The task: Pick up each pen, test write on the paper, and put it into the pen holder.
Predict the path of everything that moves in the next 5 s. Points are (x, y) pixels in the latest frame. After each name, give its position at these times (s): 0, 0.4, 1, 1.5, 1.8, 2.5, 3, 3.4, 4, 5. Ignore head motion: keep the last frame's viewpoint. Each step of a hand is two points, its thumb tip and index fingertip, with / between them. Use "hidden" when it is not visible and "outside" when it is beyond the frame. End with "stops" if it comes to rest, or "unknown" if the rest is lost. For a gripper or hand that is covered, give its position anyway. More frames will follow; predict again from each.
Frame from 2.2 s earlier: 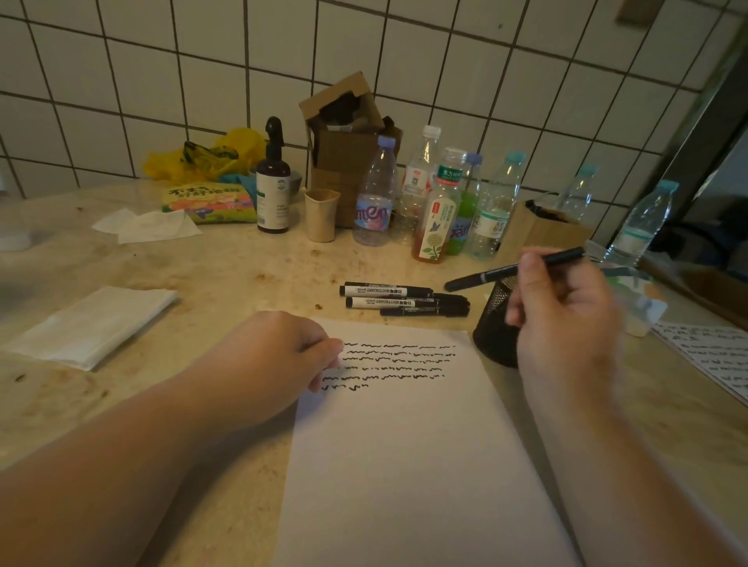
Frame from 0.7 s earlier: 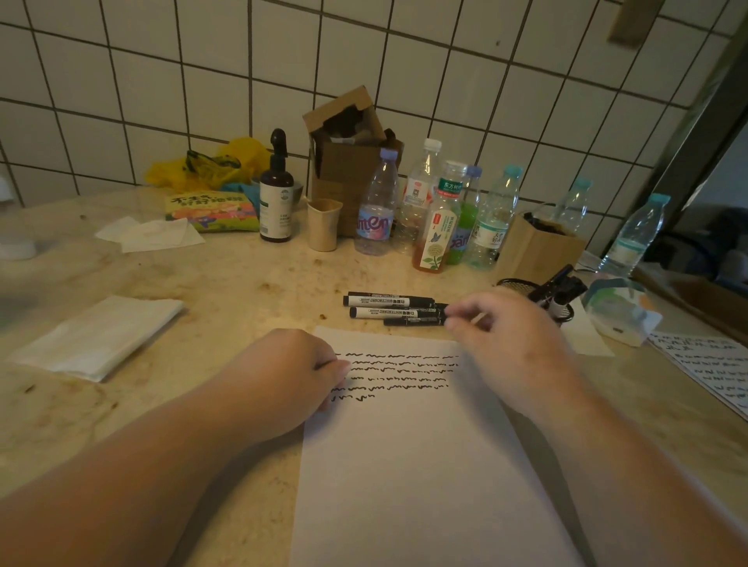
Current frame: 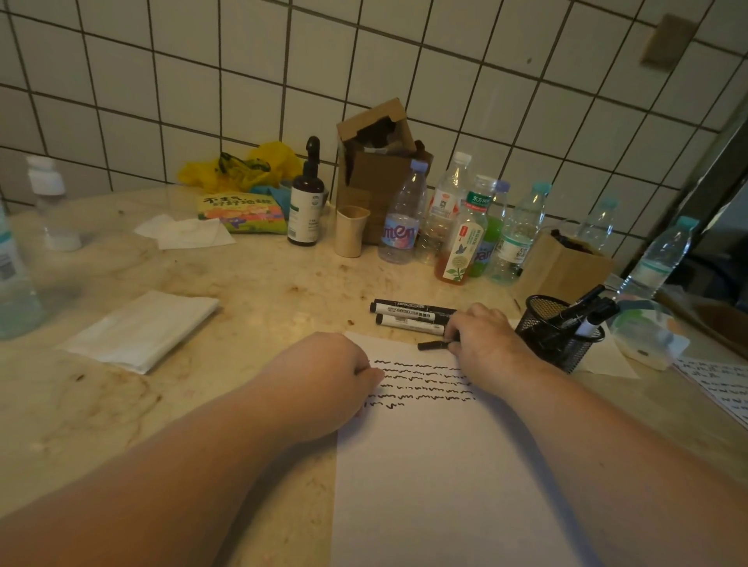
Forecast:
black pen: (449, 345) (453, 330) (452, 366) (465, 364) (469, 377) (482, 379) (472, 382) (478, 380) (488, 363) (435, 383)
left hand: (379, 359)/(354, 400) (378, 362)/(353, 402) (416, 375)/(416, 369) (436, 384)/(418, 378) (418, 394)/(402, 413) (384, 360)/(371, 374) (379, 359)/(363, 374) (379, 361)/(360, 377) (387, 366)/(385, 367) (389, 358)/(383, 379)
right hand: (447, 338)/(443, 331) (444, 317)/(444, 316) (452, 357)/(447, 360) (458, 344)/(446, 361) (451, 358)/(451, 381) (458, 369)/(457, 385) (449, 373)/(446, 390) (456, 371)/(454, 386) (469, 346)/(467, 356) (439, 381)/(436, 388)

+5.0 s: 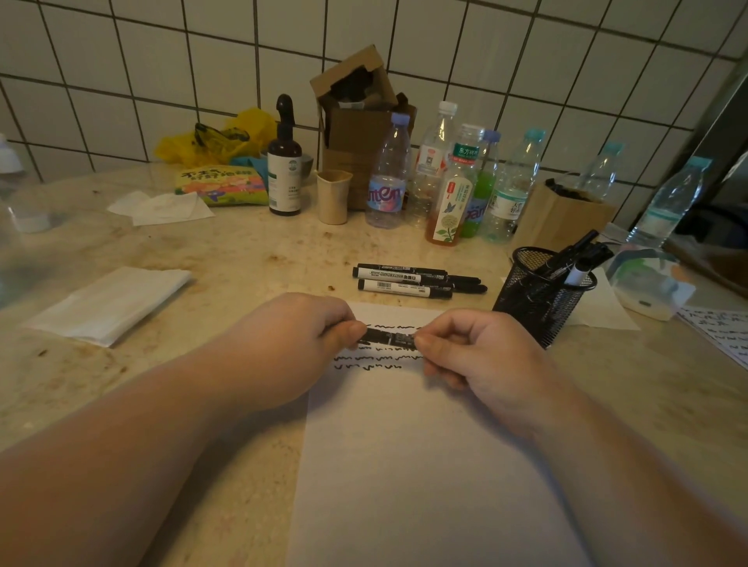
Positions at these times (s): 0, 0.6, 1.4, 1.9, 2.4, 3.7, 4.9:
black pen: (411, 341) (417, 348) (581, 241) (585, 256) (575, 257) hidden hidden
white marker with black cap: (404, 289) (404, 289) (404, 289) (404, 289) (404, 289) (402, 295) (449, 320)
left hand: (361, 318)/(357, 340) (370, 337)/(363, 348) (374, 332)/(367, 343) (373, 334)/(365, 345) (372, 339)/(366, 351) (363, 331)/(364, 341) (394, 342)/(397, 344)
right hand: (415, 339)/(412, 347) (422, 340)/(423, 354) (613, 236)/(596, 222) (600, 238)/(590, 232) (565, 253)/(621, 208) (418, 295)/(418, 286) (431, 312)/(416, 316)

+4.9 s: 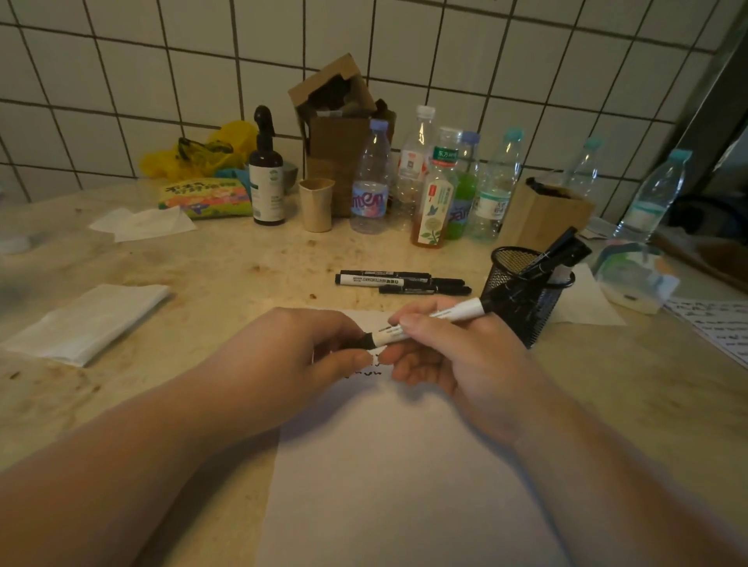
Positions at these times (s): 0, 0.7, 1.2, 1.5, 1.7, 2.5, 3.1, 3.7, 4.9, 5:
white marker with black cap: (421, 325) (415, 339) (454, 326) (451, 334) (443, 336) (448, 335) (442, 324) (400, 343) (419, 310) (456, 285)
left hand: (369, 349)/(372, 352) (358, 363)/(347, 383) (344, 344)/(335, 366) (341, 342)/(332, 354) (342, 346)/(333, 354) (340, 346)/(328, 356) (350, 351)/(347, 352) (352, 357)/(350, 354) (353, 335)/(351, 351) (352, 335)/(348, 348)
right hand: (404, 317)/(388, 322) (399, 320)/(387, 345) (439, 309)/(427, 332) (432, 326)/(425, 346) (422, 328)/(418, 348) (429, 328)/(422, 346) (423, 306)/(417, 323) (404, 334)/(400, 336) (445, 301)/(421, 292) (474, 275)/(460, 268)

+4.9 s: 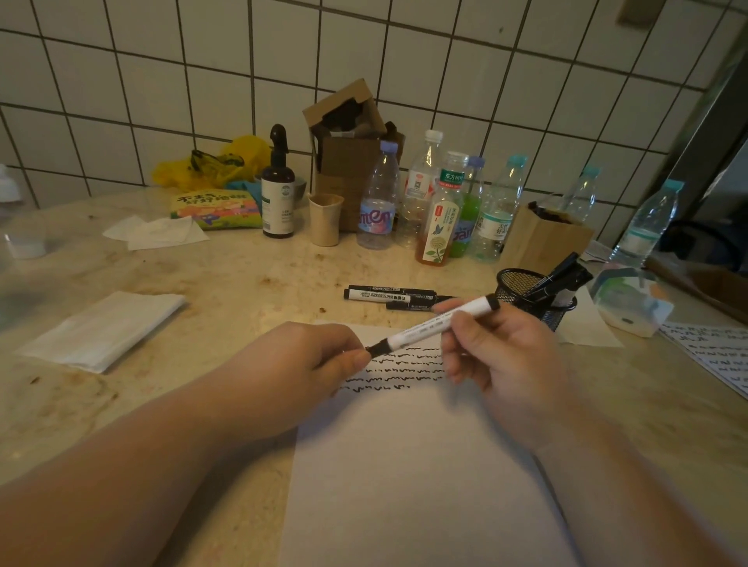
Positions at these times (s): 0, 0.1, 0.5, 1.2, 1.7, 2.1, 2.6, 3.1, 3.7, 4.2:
white marker with black cap: (430, 327) (466, 304) (570, 281) (545, 283) (528, 284) stops
black pen: (421, 306) (421, 306) (421, 306) (421, 306) (412, 306) (409, 309) (435, 366) (430, 340) (441, 349) (468, 330)
left hand: (367, 350)/(364, 366) (366, 350)/(360, 363) (359, 352)/(347, 371) (359, 358)/(350, 376) (357, 356)/(355, 367) (358, 356)/(356, 367) (375, 367)/(373, 367) (377, 362)/(374, 364) (390, 384)/(372, 395) (352, 332)/(345, 342)
right hand: (458, 321)/(434, 311) (485, 297)/(471, 289) (581, 272)/(577, 259) (436, 302)/(423, 300) (421, 306)/(413, 293) (413, 306)/(409, 300) (431, 336)/(422, 341) (436, 327)/(423, 331) (434, 326)/(428, 346) (464, 308)/(445, 326)

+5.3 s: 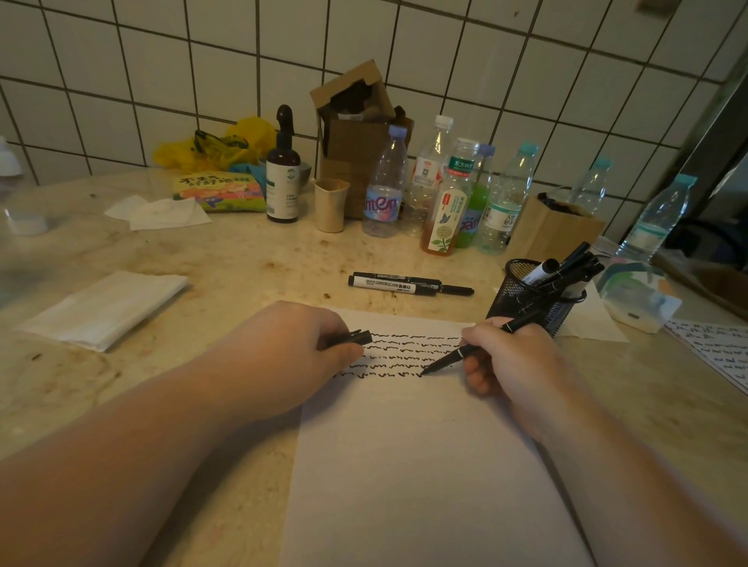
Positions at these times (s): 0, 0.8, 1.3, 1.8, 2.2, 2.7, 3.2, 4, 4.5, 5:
black pen: (477, 344) (467, 330) (431, 340) (419, 354) (418, 355) (423, 326) (568, 268) (576, 275) (563, 277) hidden
left hand: (359, 337)/(341, 354) (365, 343)/(354, 349) (373, 350)/(372, 344) (366, 327)/(367, 339) (368, 331)/(369, 354) (370, 323)/(363, 358) (371, 326)/(371, 335) (370, 328)/(368, 337) (370, 328)/(369, 337) (363, 339)/(361, 348)
right hand: (463, 333)/(457, 346) (448, 321)/(441, 329) (445, 333)/(430, 331) (421, 358)/(414, 352) (417, 354)/(416, 353) (453, 324)/(430, 312) (571, 266)/(569, 250) (571, 267)/(569, 254) (558, 268)/(555, 246) (445, 308)/(431, 306)

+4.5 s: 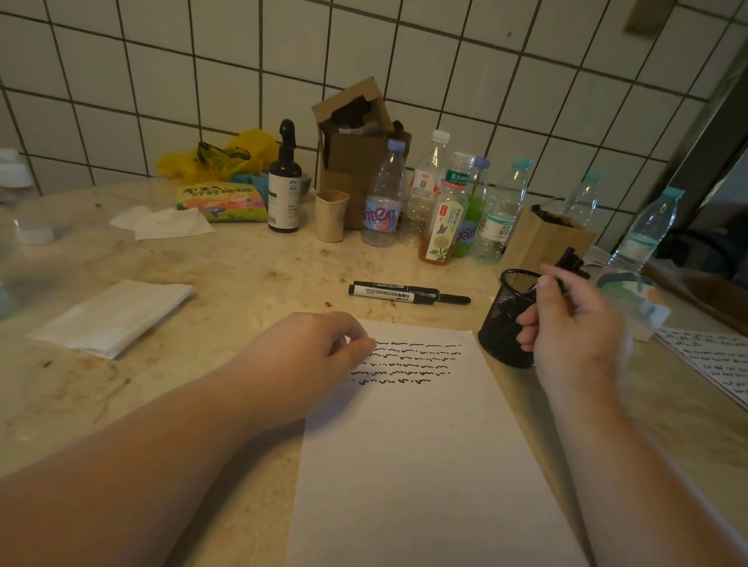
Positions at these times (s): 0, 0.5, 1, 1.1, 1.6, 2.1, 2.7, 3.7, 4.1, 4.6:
white marker with black cap: (392, 295) (392, 295) (388, 292) (388, 293) (398, 286) (445, 337) (446, 350) (446, 336) (526, 336) (486, 348)
left hand: (372, 335)/(370, 345) (364, 346)/(362, 355) (359, 344)/(361, 354) (359, 342)/(362, 352) (360, 343)/(359, 352) (394, 358)/(388, 352) (396, 374)/(377, 395) (405, 347)/(402, 347) (362, 351)/(350, 376) (356, 333)/(337, 359)
right hand: (550, 278)/(548, 257) (444, 316)/(430, 314) (404, 294)/(397, 279) (398, 298)/(397, 284) (396, 296)/(401, 293) (433, 333)/(410, 336) (431, 347)/(418, 358) (430, 317)/(415, 335) (499, 317)/(495, 338) (470, 335)/(465, 355)

